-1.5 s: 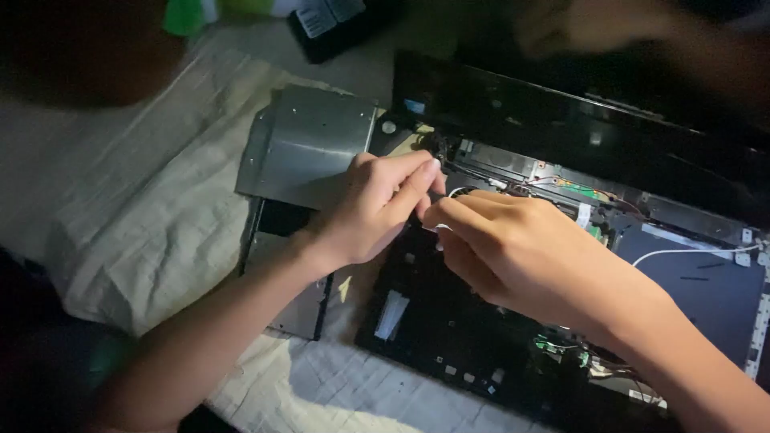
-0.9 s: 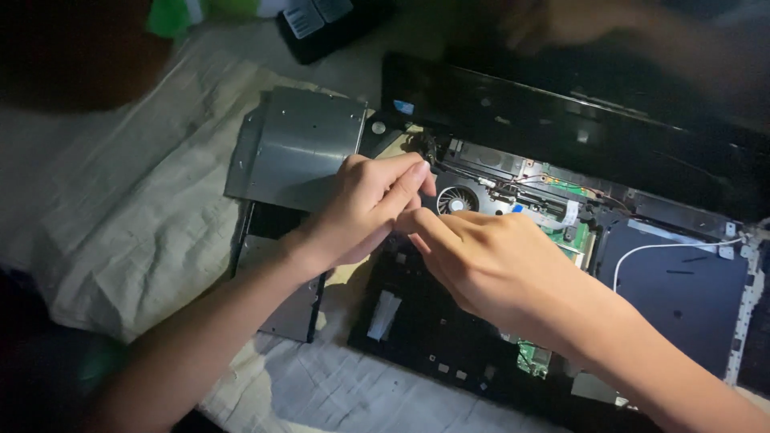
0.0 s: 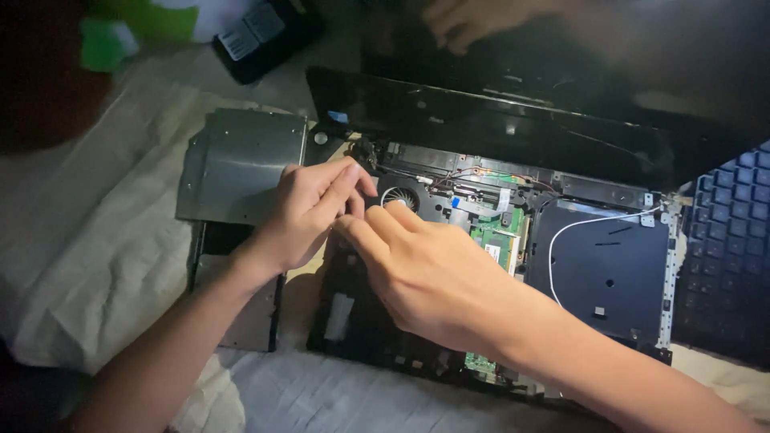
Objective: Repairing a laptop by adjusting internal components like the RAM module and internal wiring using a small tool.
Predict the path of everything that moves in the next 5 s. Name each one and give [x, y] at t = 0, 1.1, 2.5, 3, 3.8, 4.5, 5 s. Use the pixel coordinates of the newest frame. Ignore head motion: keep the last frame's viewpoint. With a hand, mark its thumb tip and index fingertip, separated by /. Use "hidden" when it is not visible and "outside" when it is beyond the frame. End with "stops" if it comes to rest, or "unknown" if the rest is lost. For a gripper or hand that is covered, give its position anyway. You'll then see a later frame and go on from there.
left hand: [357, 170]/[370, 202] [378, 166]/[365, 190] [373, 184]/[353, 198] stops
right hand: [376, 261]/[353, 234] [349, 241]/[388, 229] [378, 253]/[371, 238] [378, 252]/[376, 244] [375, 279]/[361, 260] [354, 262]/[373, 264] [357, 262]/[377, 266]

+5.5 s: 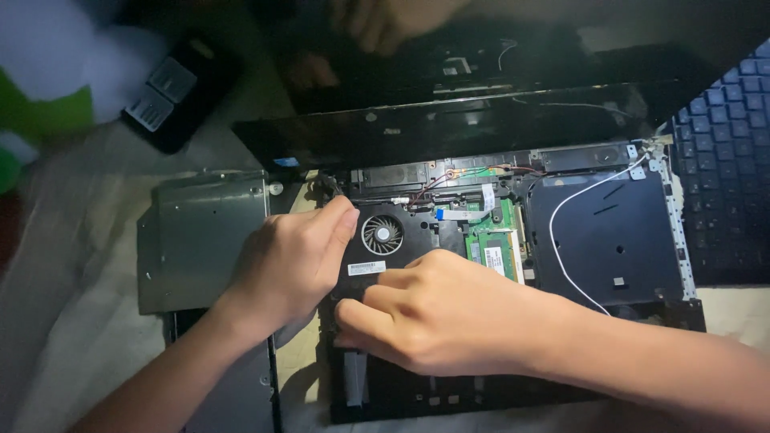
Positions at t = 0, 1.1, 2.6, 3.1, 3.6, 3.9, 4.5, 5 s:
right hand: [337, 337]/[372, 323] [320, 351]/[356, 333] [399, 326]/[351, 316] [347, 317]/[372, 286] [367, 310]/[352, 297] [342, 324]/[381, 303] [382, 311]/[376, 304] [373, 321]/[361, 324]

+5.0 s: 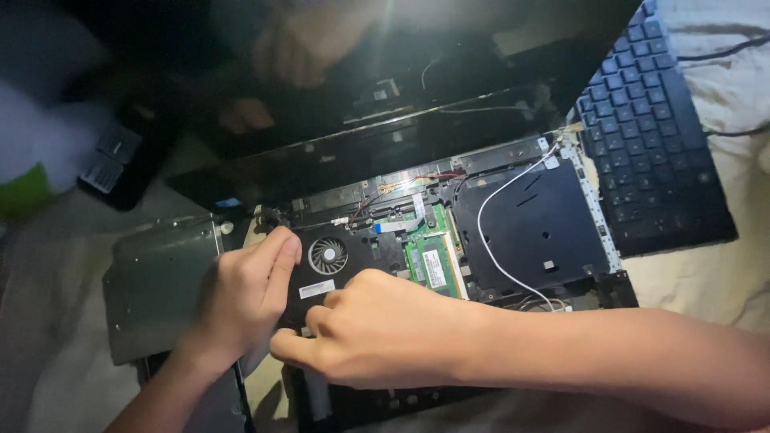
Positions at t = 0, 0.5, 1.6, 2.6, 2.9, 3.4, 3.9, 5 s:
small white screwdriver: hidden hidden hidden hidden hidden [332, 342] [458, 212] [498, 232]
right hand: [323, 336]/[311, 341] [316, 371]/[303, 363] [281, 385]/[315, 338] [310, 364]/[305, 349] [319, 330]/[316, 325] [329, 382]/[334, 386] [488, 227]/[469, 201] [512, 240]/[499, 229]

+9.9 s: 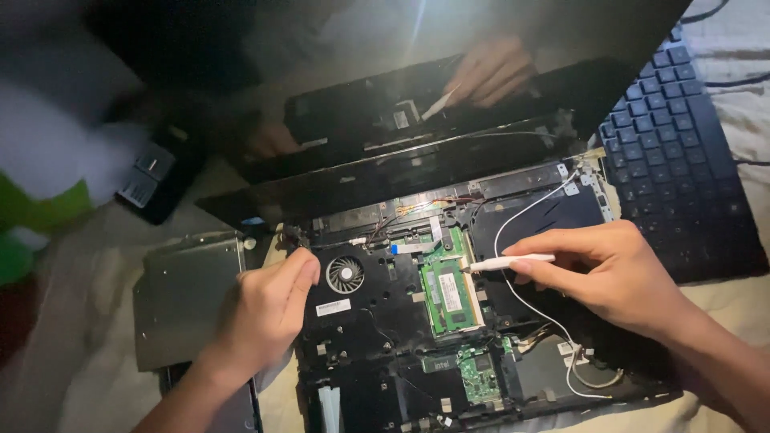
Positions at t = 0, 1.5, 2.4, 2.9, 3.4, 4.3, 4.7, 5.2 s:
small white screwdriver: [510, 261] [512, 262] [513, 264] [513, 267] [515, 269] [517, 274] stops
right hand: [522, 267]/[508, 257] [525, 266]/[511, 254] [522, 269]/[510, 262] [520, 272]/[508, 265] [523, 274]/[512, 265] [523, 278]/[514, 275] stops

